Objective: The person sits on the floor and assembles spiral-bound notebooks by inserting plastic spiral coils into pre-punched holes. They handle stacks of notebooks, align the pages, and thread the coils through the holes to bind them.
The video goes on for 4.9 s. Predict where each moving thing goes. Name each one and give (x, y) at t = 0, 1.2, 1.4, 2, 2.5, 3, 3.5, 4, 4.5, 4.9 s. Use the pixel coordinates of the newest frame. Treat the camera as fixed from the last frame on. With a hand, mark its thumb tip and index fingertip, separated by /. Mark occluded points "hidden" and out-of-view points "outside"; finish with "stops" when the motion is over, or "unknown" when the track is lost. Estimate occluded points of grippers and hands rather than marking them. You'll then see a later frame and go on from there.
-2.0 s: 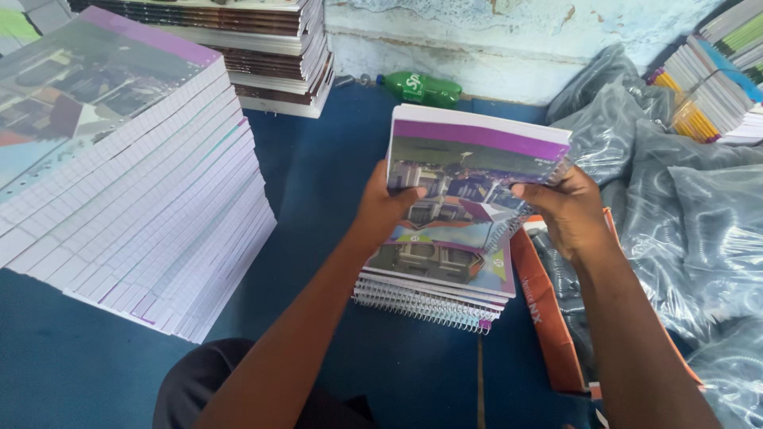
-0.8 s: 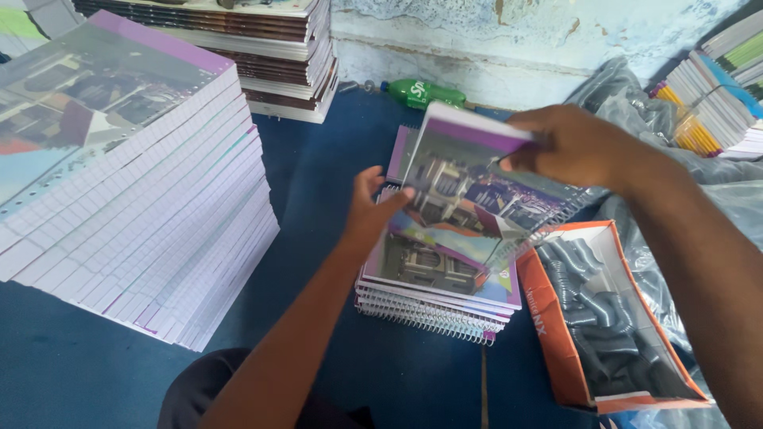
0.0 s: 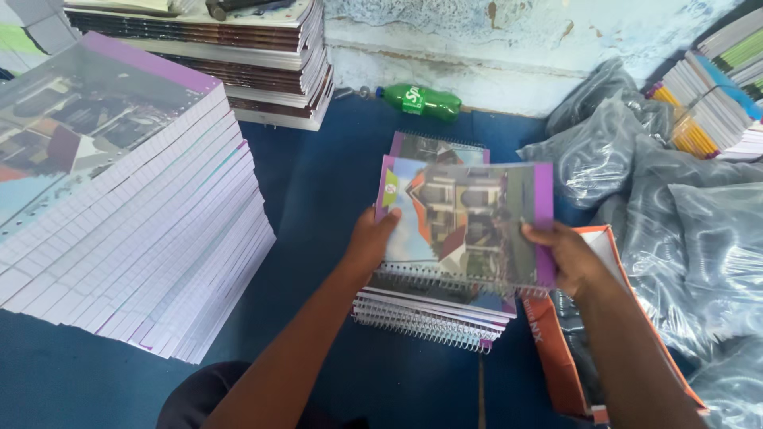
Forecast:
purple spiral-bound notebook with house cover: (465, 224) (459, 194) (458, 164) (440, 159) (434, 166) (431, 165) (431, 168) (433, 166) (433, 160) (433, 159)
left hand: (396, 212)/(401, 214) (393, 173)/(392, 179) (400, 149)/(397, 153) (393, 148)/(389, 149) (389, 159)/(384, 160) (387, 159)/(382, 163) (384, 164)/(379, 168) (373, 179)/(370, 187) (380, 186)/(378, 191) (374, 186)/(372, 187)
right hand: (523, 226)/(511, 224) (532, 207)/(524, 208) (522, 176)/(515, 177) (488, 170)/(484, 173) (482, 179)/(479, 183) (478, 184)/(478, 188) (476, 187)/(476, 193) (477, 178)/(482, 172) (423, 191)/(421, 180) (422, 200)/(417, 186)

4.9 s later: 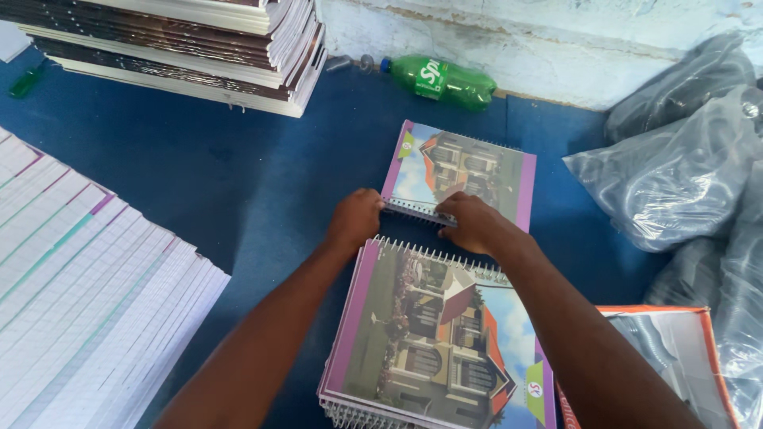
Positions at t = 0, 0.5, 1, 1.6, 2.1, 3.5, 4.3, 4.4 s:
left hand: (379, 203)/(377, 204) (386, 200)/(379, 203) (397, 206)/(389, 215) (392, 200)/(390, 213) (384, 200)/(384, 210) (393, 340)/(397, 323) (399, 364)/(402, 339) (399, 365)/(403, 338)
right hand: (443, 234)/(437, 211) (440, 235)/(436, 209) (439, 233)/(436, 208) (440, 237)/(437, 210) (439, 239)/(437, 211) (462, 334)/(460, 318) (463, 354)/(467, 331) (461, 354)/(466, 331)

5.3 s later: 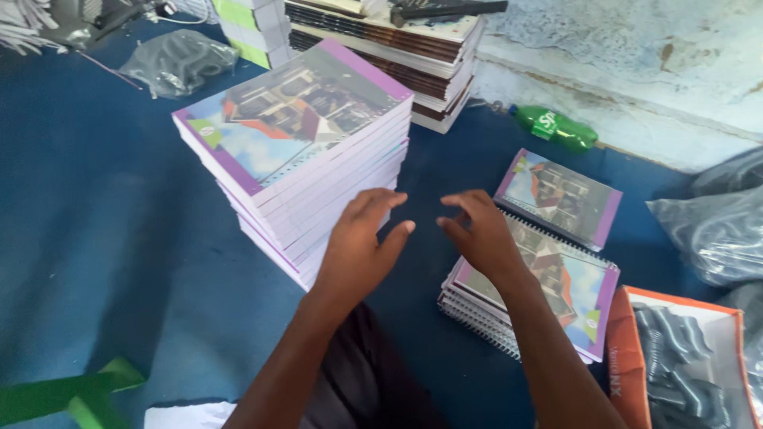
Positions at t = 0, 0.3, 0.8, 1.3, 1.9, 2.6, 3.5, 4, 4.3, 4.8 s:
left hand: (408, 226)/(400, 194) (317, 216)/(319, 191) (238, 219)/(231, 197) (253, 215)/(249, 207) (256, 215)/(255, 208) (259, 214)/(256, 207) (257, 216)/(255, 207) (252, 210)/(243, 196) (253, 210)/(241, 194) (250, 205)/(239, 193)
right hand: (442, 222)/(445, 201) (375, 197)/(374, 170) (274, 198)/(265, 167) (262, 208)/(254, 187) (269, 210)/(265, 193) (266, 207)/(264, 192) (264, 207)/(263, 192) (264, 205)/(262, 195) (266, 211)/(260, 198) (263, 206)/(259, 190)

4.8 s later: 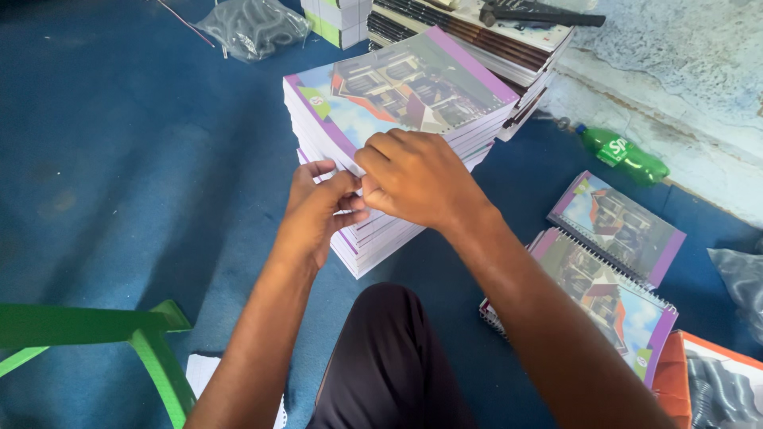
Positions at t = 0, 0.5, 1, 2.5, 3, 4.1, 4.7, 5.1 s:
unbound punched notebook with house cover: (401, 95) (402, 86) (404, 88) (587, 182) (620, 272) (651, 294) stops
left hand: (352, 177)/(333, 164) (343, 140)/(364, 162) (346, 93)/(367, 101) (511, 187)/(518, 176) (548, 252)/(554, 240) (589, 261)/(588, 227) (616, 258)/(594, 240) (611, 255)/(595, 241)
right hand: (368, 181)/(371, 165) (375, 150)/(375, 131) (377, 156)/(374, 136) (715, 188)/(668, 191) (695, 315)/(682, 300) (723, 340)/(733, 326) (703, 341)/(708, 326) outside

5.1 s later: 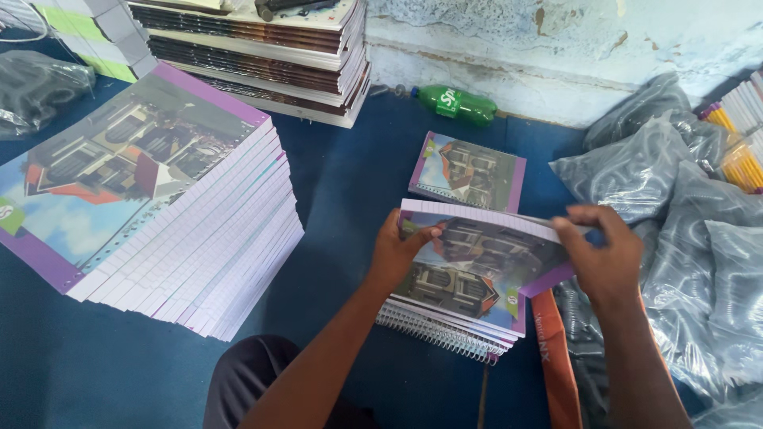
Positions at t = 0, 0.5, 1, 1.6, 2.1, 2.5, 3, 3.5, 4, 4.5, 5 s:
unbound punched notebook with house cover: (489, 250) (475, 243) (477, 243) (501, 218) (508, 236) (505, 236) (504, 236) (502, 229) (477, 268) (463, 285) (452, 288)
left hand: (437, 230)/(425, 218) (436, 230)/(427, 212) (435, 231)/(424, 214) (450, 217)/(447, 204) (452, 228)/(443, 213) (451, 231)/(438, 203) (445, 232)/(441, 214) (445, 229)/(438, 216) (435, 281)/(434, 276) (447, 317)/(434, 311) (440, 320)/(425, 312)
right hand: (562, 224)/(571, 213) (472, 240)/(472, 209) (480, 240)/(474, 217) (534, 223)/(531, 203) (520, 254)/(522, 239) (512, 257)/(517, 244) (516, 254)/(516, 245) (519, 234)/(520, 222) (485, 239)/(486, 228) (461, 258)/(463, 218) (451, 263)/(445, 232)

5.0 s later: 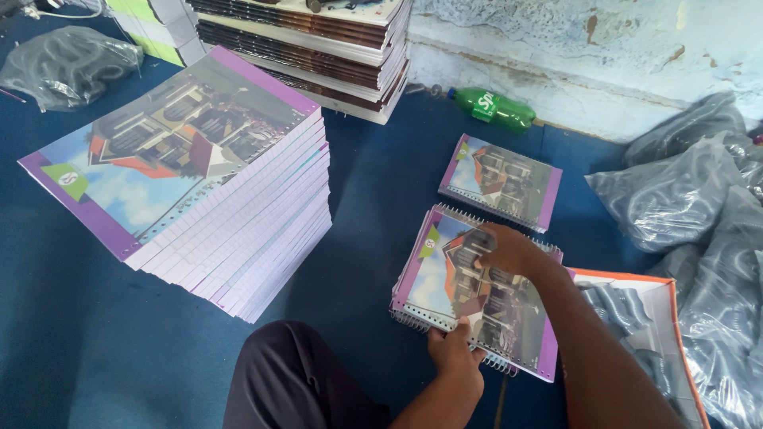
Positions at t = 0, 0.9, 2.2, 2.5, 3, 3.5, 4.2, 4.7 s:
unbound punched notebook with house cover: (479, 292) (481, 290) (501, 302) stops
plastic spiral coil: hidden hidden hidden hidden (649, 343) (678, 344) (545, 383) (469, 356)
left hand: (466, 323)/(449, 314) (464, 320)/(452, 316) (477, 351)/(474, 351) (490, 364)/(486, 368) (491, 374)/(492, 379) (508, 379)/(515, 384) (551, 379)/(561, 366) (485, 378)/(473, 339)
right hand: (480, 267)/(475, 235) (476, 265)/(474, 238) (570, 306)/(572, 293) (639, 348)/(647, 336) (642, 365)/(658, 348) (689, 343)/(702, 315) (553, 403)/(561, 349) (519, 376)/(510, 355)

